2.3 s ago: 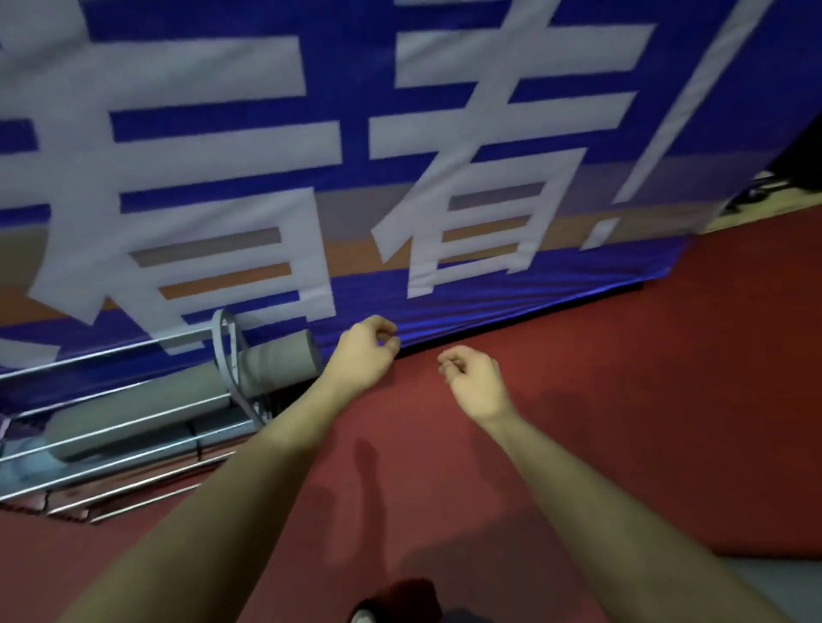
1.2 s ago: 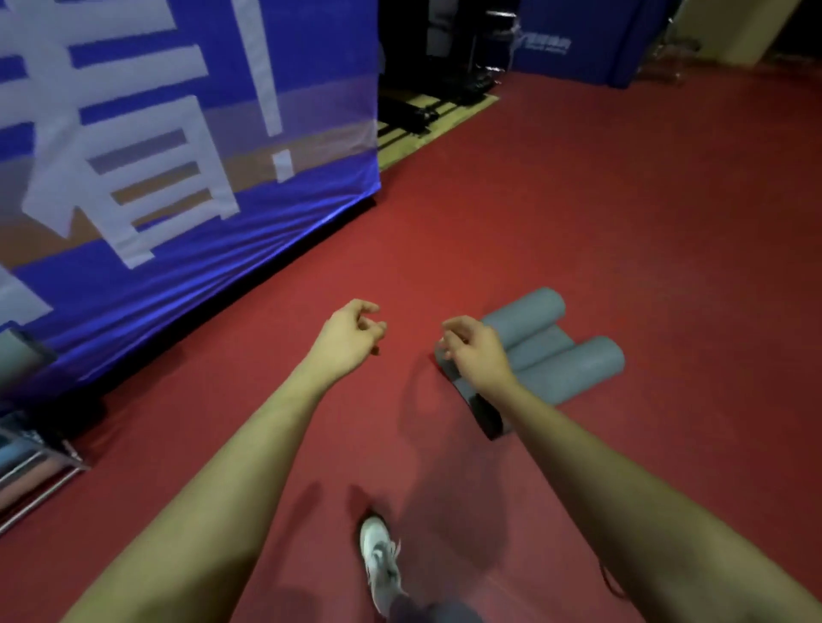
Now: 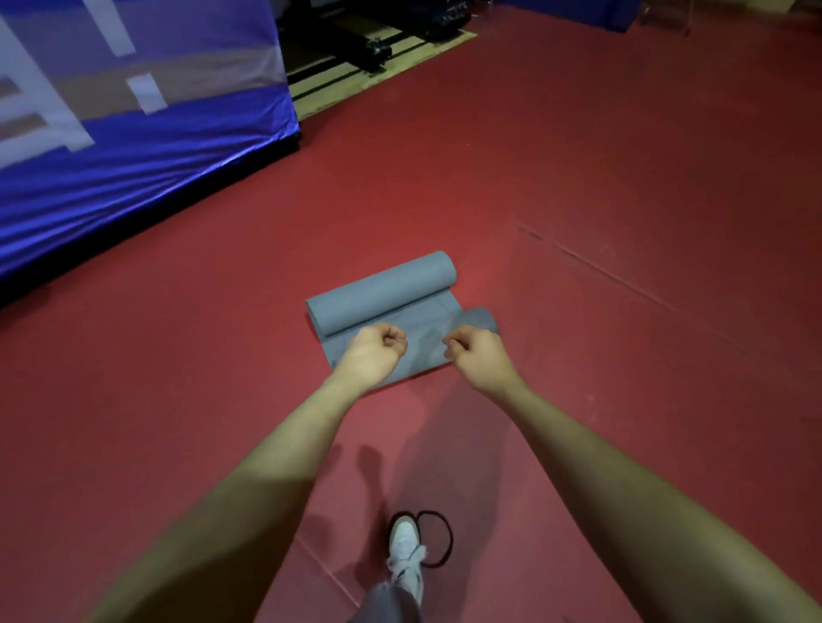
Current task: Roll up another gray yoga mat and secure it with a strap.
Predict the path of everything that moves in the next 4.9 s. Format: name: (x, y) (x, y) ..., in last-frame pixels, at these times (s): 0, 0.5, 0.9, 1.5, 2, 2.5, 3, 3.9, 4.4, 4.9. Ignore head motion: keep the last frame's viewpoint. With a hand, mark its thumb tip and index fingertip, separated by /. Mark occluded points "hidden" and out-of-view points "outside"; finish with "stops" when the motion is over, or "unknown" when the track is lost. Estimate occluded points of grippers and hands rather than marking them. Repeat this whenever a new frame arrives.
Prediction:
gray yoga mat: (401, 317) (401, 317) (401, 317) (401, 317) (396, 322) (391, 330) (402, 333) (419, 350) stops
left hand: (398, 342)/(405, 340) (448, 256)/(460, 254) (519, 219)/(520, 220) (490, 293)/(481, 291) (455, 355)/(440, 333) (438, 369)/(433, 347) (473, 373)/(463, 358) (486, 403)/(468, 379) (499, 420)/(473, 401) (481, 402)/(463, 384)
right hand: (455, 346)/(444, 348) (497, 247)/(490, 249) (548, 213)/(541, 219) (512, 286)/(506, 290) (470, 355)/(460, 324) (473, 360)/(463, 350) (490, 362)/(481, 339) (495, 391)/(484, 367) (510, 408)/(487, 385) (494, 391)/(479, 370)

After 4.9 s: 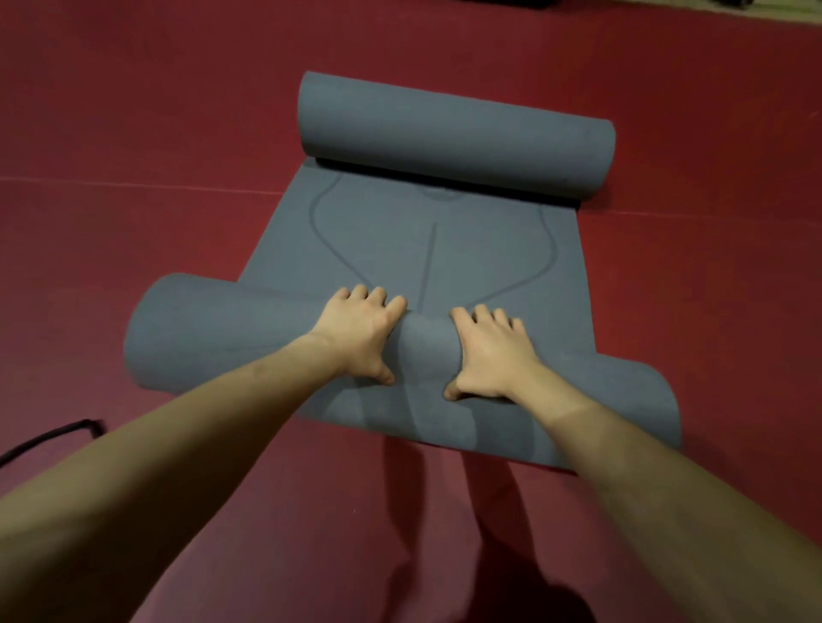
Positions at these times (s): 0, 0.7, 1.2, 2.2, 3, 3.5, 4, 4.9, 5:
gray yoga mat: (426, 267) (461, 233) (456, 271) (402, 386) (402, 402) (401, 402) (406, 381) (412, 381) (410, 375)
left hand: (393, 378)/(395, 307) (416, 350)/(431, 270) (411, 394)/(425, 318) (357, 619)/(319, 570) (359, 581)/(345, 557) (349, 603)/(328, 566) (354, 543)/(331, 498) (368, 549)/(323, 516) (369, 537)/(330, 517)
right hand: (443, 388)/(456, 320) (477, 353)/(488, 287) (469, 425)/(479, 358) (395, 622)/(428, 587) (393, 586)/(429, 560) (397, 592)/(429, 576) (402, 573)/(426, 552) (393, 578)/(414, 541) (395, 555)/(413, 521)

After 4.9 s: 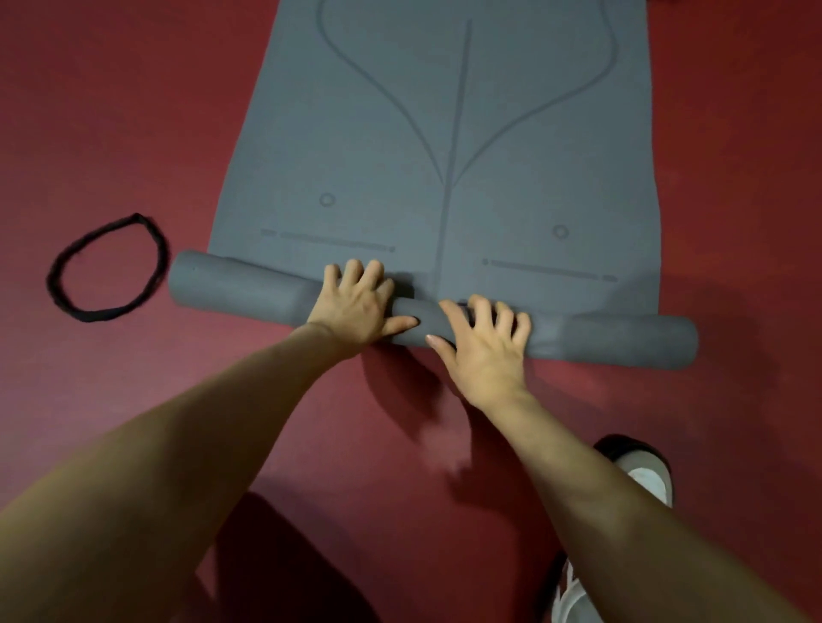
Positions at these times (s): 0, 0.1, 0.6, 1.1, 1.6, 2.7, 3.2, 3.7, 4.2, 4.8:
gray yoga mat: (450, 170) (447, 163) (454, 154) (461, 102) (464, 72) (442, 148) (441, 166) (442, 154) (446, 143) (455, 85)
left hand: (410, 314)/(367, 295) (411, 304)/(374, 292) (414, 276)/(388, 276) (400, 296)/(397, 231) (406, 246)/(412, 189) (392, 311)/(395, 269) (419, 352)/(406, 294) (420, 284)/(404, 251) (413, 253)/(411, 220) (401, 235)/(406, 158)
right hand: (433, 336)/(450, 316) (435, 320)/(449, 300) (446, 331)/(456, 288) (464, 290)/(459, 225) (459, 265)/(459, 194) (454, 321)/(449, 279) (443, 353)/(445, 298) (455, 338)/(459, 284) (449, 261)/(453, 234) (461, 248)/(457, 162)

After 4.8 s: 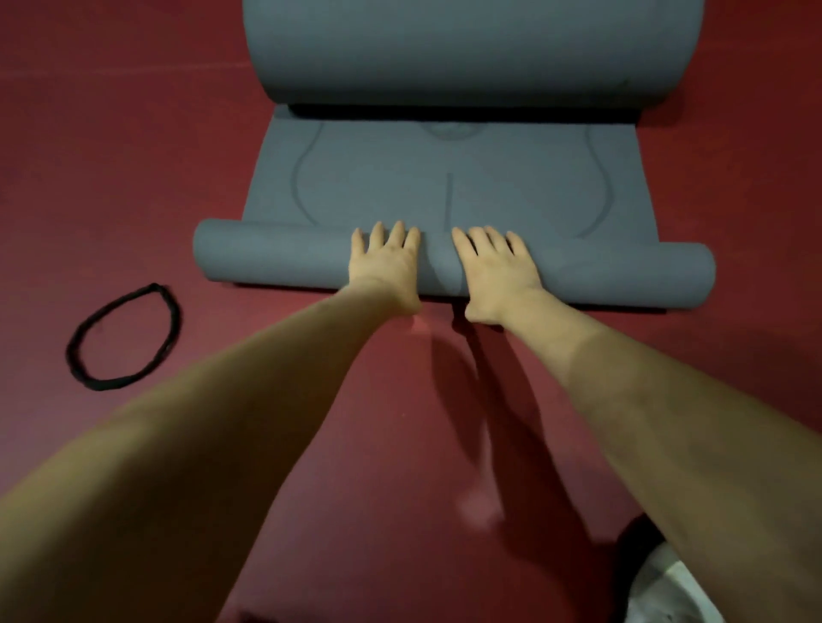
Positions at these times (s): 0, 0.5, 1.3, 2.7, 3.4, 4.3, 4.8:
gray yoga mat: (452, 154) (451, 168) (441, 230) (429, 211) (416, 301) (413, 198) (415, 188)
left hand: (405, 297)/(408, 222) (406, 303)/(410, 257) (409, 339)/(413, 293) (387, 335)/(391, 265) (388, 435)/(377, 347) (376, 237)/(373, 212) (383, 318)/(387, 220)
right hand: (467, 308)/(459, 224) (478, 300)/(466, 259) (464, 367)/(455, 300) (462, 325)/(453, 265) (441, 415)/(437, 353) (411, 284)/(428, 235) (434, 313)/(426, 221)

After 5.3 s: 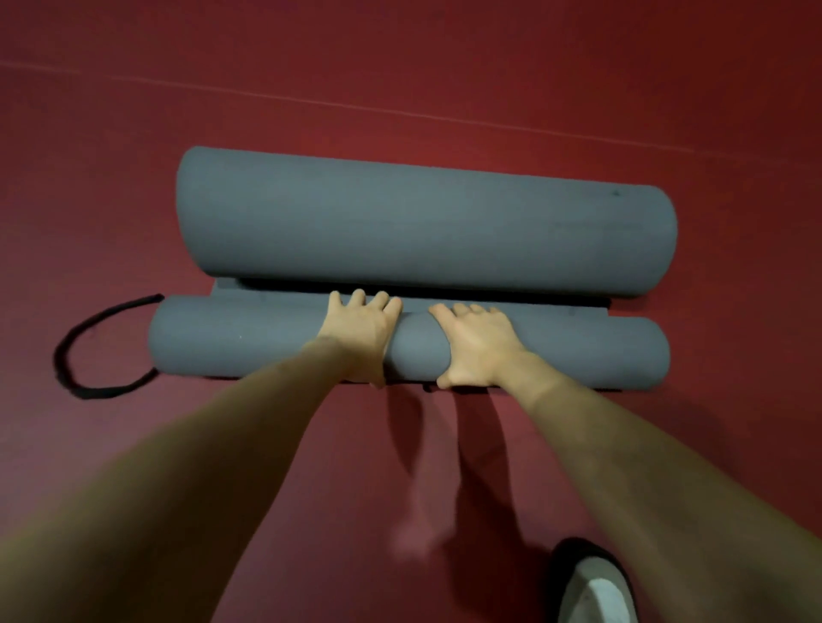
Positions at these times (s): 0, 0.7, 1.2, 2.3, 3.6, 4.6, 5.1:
gray yoga mat: (419, 283) (405, 298) (412, 260) (426, 315) (420, 234) (430, 204) (411, 213)
left hand: (382, 382)/(391, 307) (388, 424)/(389, 344) (379, 278)/(361, 271) (360, 405)/(369, 329) (380, 316)/(360, 232) (399, 266)/(371, 210) (362, 290)/(376, 207)
right hand: (434, 383)/(435, 313) (414, 309)/(432, 270) (408, 375)/(415, 287) (426, 396)/(416, 325) (410, 320)/(395, 228) (405, 256)/(411, 208) (411, 281)/(410, 219)

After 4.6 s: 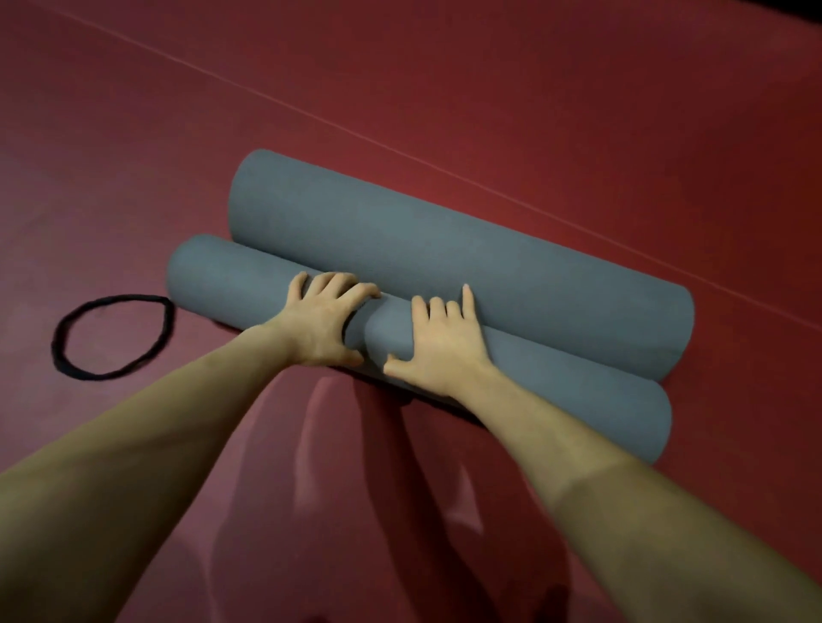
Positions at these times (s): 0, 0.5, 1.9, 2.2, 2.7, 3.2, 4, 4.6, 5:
gray yoga mat: (437, 308) (413, 311) (421, 297) (421, 302) (403, 360) (409, 345) (431, 292) (433, 278) (422, 310)
left hand: (368, 369)/(375, 291) (334, 370)/(380, 292) (370, 289)/(385, 261) (337, 336)/(378, 270) (305, 398)/(360, 322) (312, 401)/(363, 320) (366, 262)/(377, 245) (386, 302)/(390, 231) (349, 341)/(377, 268)
right hand: (385, 356)/(420, 302) (385, 383)/(410, 316) (412, 376)/(434, 283) (431, 379)/(444, 302) (385, 437)/(411, 352) (409, 314)/(447, 292) (434, 275)/(475, 253) (421, 345)/(452, 251) (419, 374)/(439, 288)

